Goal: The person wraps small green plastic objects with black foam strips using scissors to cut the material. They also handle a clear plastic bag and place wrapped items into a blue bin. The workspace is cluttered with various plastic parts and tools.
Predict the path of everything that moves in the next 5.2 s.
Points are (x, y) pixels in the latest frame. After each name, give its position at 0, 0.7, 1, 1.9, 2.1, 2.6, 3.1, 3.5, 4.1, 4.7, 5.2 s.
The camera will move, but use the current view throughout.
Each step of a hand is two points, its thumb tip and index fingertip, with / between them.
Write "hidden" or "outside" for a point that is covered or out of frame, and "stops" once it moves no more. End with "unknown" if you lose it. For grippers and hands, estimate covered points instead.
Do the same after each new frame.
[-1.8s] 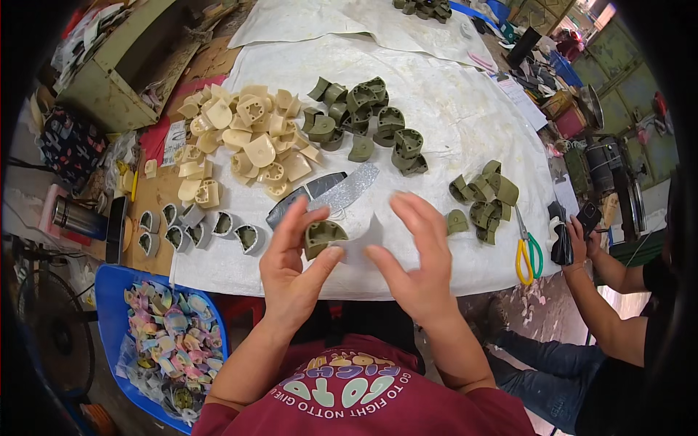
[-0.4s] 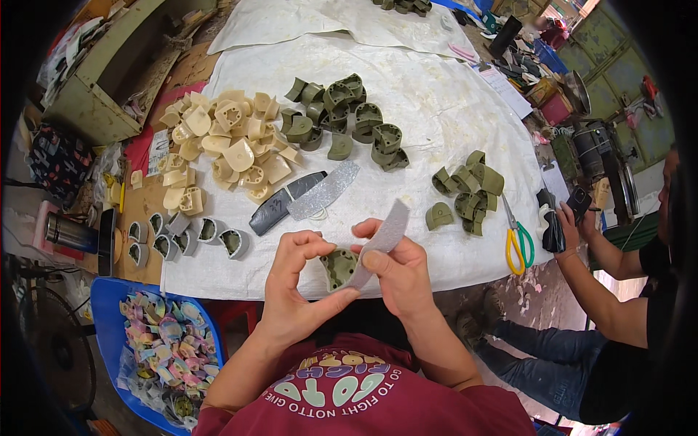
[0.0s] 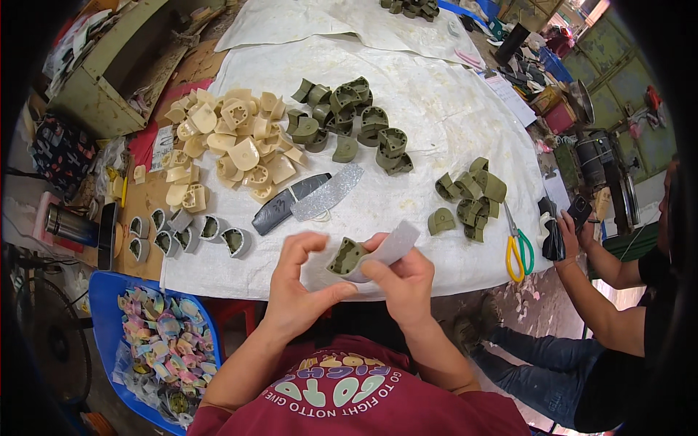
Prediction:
green plastic heel block: (347, 258) (352, 284) (349, 270) (338, 269) (341, 267) (346, 282) (356, 248) (354, 260) (345, 265) (345, 257) (345, 251)
silver glitter strip: (383, 252) (375, 276) (364, 267) (347, 259) (343, 266) (340, 282) (353, 246) (349, 265) (344, 265) (340, 257) (329, 254)
left hand: (351, 287)/(335, 249) (357, 310)/(353, 273) (355, 299)/(343, 247) (333, 290)/(346, 244) (338, 293)/(344, 245) (332, 284)/(340, 250) (320, 249)/(340, 226) (358, 285)/(355, 230) (356, 289)/(339, 228) (353, 283)/(323, 211) (332, 273)/(309, 208)
right hand: (360, 268)/(364, 247) (370, 267)/(365, 255) (363, 274)/(364, 265) (346, 279)/(352, 271) (341, 276)/(353, 251) (347, 287)/(342, 253) (369, 241)/(364, 219) (373, 234)/(342, 230) (349, 241)/(332, 231) (359, 238)/(339, 217) (344, 270)/(338, 221)

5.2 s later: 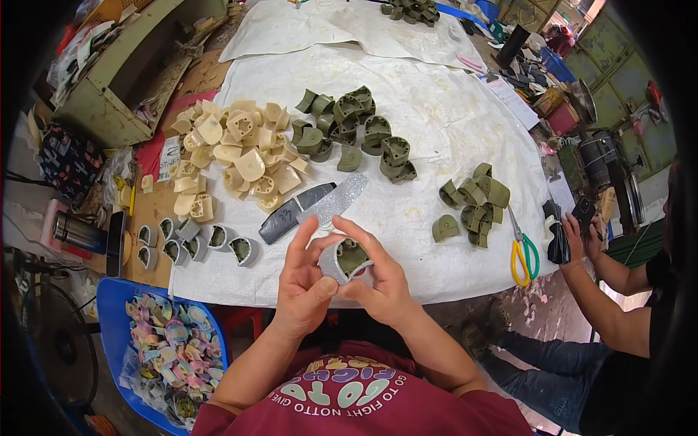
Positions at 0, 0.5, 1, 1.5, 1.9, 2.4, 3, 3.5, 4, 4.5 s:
green plastic heel block: (349, 259) (339, 262) (341, 288) (346, 256) (346, 269) (348, 278) (331, 264) (323, 260) (162, 231) (157, 232)
silver glitter strip: (334, 263) (330, 264) (328, 289) (355, 261) (348, 282) (350, 288) (333, 269) (323, 254) (163, 230) (158, 234)
left hand: (336, 282)/(314, 217) (326, 278)/(313, 221) (312, 295)/(324, 224) (348, 281)/(333, 237) (328, 294)/(324, 218) (331, 283)/(327, 226) (325, 273)/(303, 218) (312, 256)/(310, 218) (161, 228)/(150, 209) (209, 253)/(197, 232)
right hand: (347, 279)/(342, 230) (337, 280)/(338, 236) (354, 274)/(328, 268) (354, 248)/(348, 230) (331, 303)/(322, 243) (326, 307)/(320, 264) (337, 279)/(328, 240) (334, 257)/(319, 238) (338, 220)/(334, 207) (326, 219)/(318, 210)

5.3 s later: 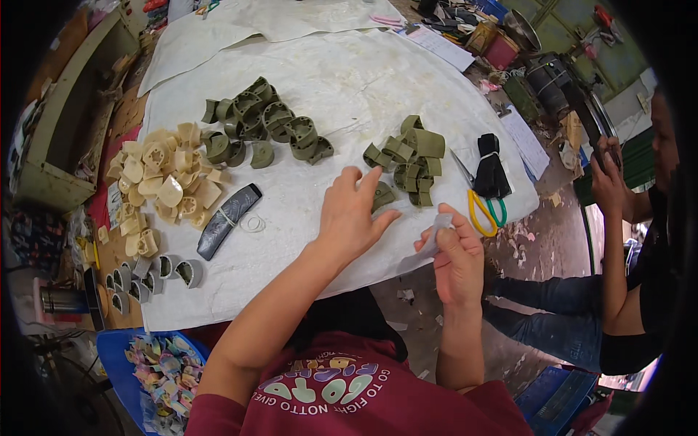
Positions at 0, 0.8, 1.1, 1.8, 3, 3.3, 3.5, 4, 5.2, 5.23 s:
green plastic heel block: (381, 195) (273, 245) (270, 254) (266, 259) (263, 259) (262, 261) (253, 263) (279, 272) (293, 271) (295, 265)
silver glitter strip: (429, 244) (306, 265) (295, 265) (296, 267) (292, 270) (294, 271) (300, 264) (327, 239) stops
left hand: (388, 207)/(379, 182) (270, 258)/(267, 229) (267, 263)/(264, 232) (267, 281)/(250, 229) (275, 275)/(254, 230) (279, 268)/(261, 236) (266, 268)/(248, 235) (288, 288)/(235, 234) (309, 304)/(283, 246) (306, 297)/(277, 244)
right hand: (444, 226)/(441, 215) (307, 269)/(296, 261) (296, 266)/(281, 225) (291, 263)/(278, 223) (291, 268)/(269, 231) (287, 272)/(270, 233) (297, 265)/(303, 213) (313, 262)/(301, 254) (316, 252)/(309, 244) (314, 254)/(309, 244)

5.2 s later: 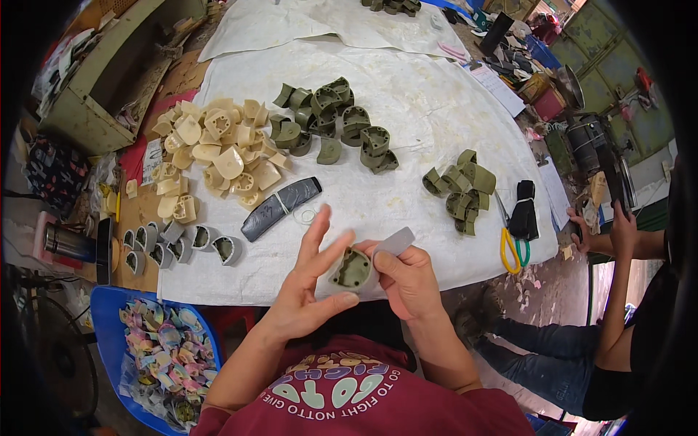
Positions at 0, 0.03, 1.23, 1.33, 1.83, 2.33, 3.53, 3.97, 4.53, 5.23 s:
green plastic heel block: (352, 269) (352, 265) (337, 268) (336, 270) (337, 273) (341, 288) (335, 248) (328, 256) stops
silver glitter strip: (386, 252) (387, 250) (350, 262) (349, 266) (348, 265) (339, 288) (328, 256) (324, 257) stops
left hand: (362, 303)/(351, 244) (360, 297)/(344, 241) (342, 296)/(337, 249) (337, 294)/(341, 248) (336, 292)/(346, 250) (326, 293)/(333, 257) (338, 276)/(325, 221) (339, 281)/(314, 218) (339, 286)/(306, 220) (334, 280)/(298, 217)
right hand: (376, 256)/(368, 247) (374, 258)/(368, 248) (348, 288)/(351, 276) (346, 292)/(349, 281) (344, 283)/(350, 269) (339, 296)/(333, 259) (353, 236)/(328, 218) (334, 240)/(316, 229) (342, 229)/(315, 232) (333, 245)/(317, 222)

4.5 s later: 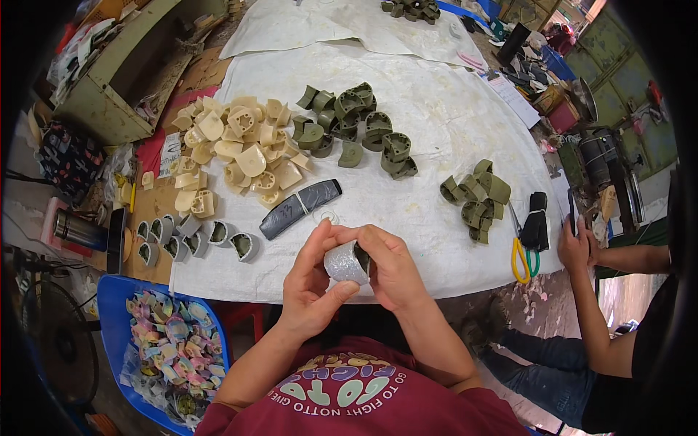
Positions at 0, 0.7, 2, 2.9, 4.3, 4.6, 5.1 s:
green plastic heel block: (348, 263) (345, 259) (344, 272) (348, 281) (341, 272) (336, 268) (323, 257)
silver glitter strip: (344, 264) (340, 261) (330, 274) (337, 285) (342, 284) (337, 278) (327, 250)
left hand: (357, 287)/(328, 221) (352, 281)/(320, 218) (322, 288)/(318, 216) (321, 279)/(332, 226) (316, 267)/(313, 210) (305, 264)/(301, 208) (303, 247)/(299, 204)
right hand: (363, 231)/(335, 233) (354, 247)/(338, 224) (361, 268)/(329, 250) (346, 258)/(336, 251) (321, 300)/(315, 249) (318, 293)/(313, 244) (344, 245)/(325, 219)

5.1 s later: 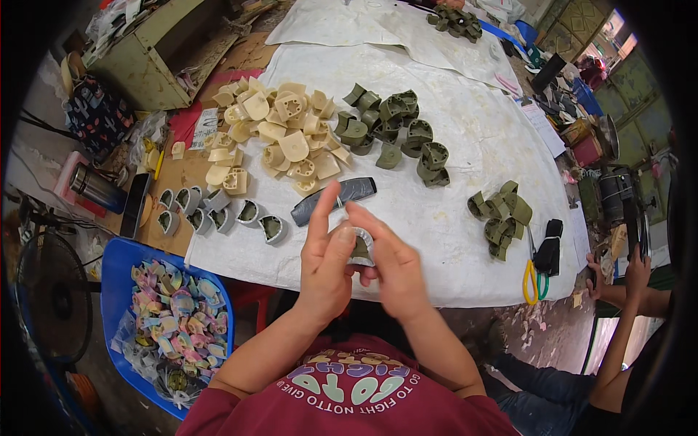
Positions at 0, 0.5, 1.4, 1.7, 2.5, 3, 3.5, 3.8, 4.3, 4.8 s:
green plastic heel block: (358, 247) (327, 255) (270, 194) (278, 186) stops
silver glitter strip: (363, 242) (329, 252) (271, 197) (278, 191) stops
clear plastic bag with yellow smiley: hidden hidden (102, 341) (116, 334) (95, 326) (136, 338) (175, 320) (180, 323) (206, 324) (187, 310)
left hand: (342, 235)/(341, 194) (323, 237)/(331, 218) (148, 286)/(152, 287) (129, 328)/(128, 328) (100, 321)/(106, 318) (116, 300)/(135, 278) (187, 290)/(195, 279) (187, 293)/(205, 273) (208, 304)/(215, 289) (196, 308)/(184, 295)
right hand: (381, 239)/(365, 212) (338, 256)/(325, 233) (275, 199)/(263, 171) (291, 194)/(283, 163) (194, 294)/(180, 269) (188, 301)/(188, 302) (234, 240)/(233, 211) (249, 275)/(239, 273) (242, 264)/(229, 278) (228, 269)/(229, 274)

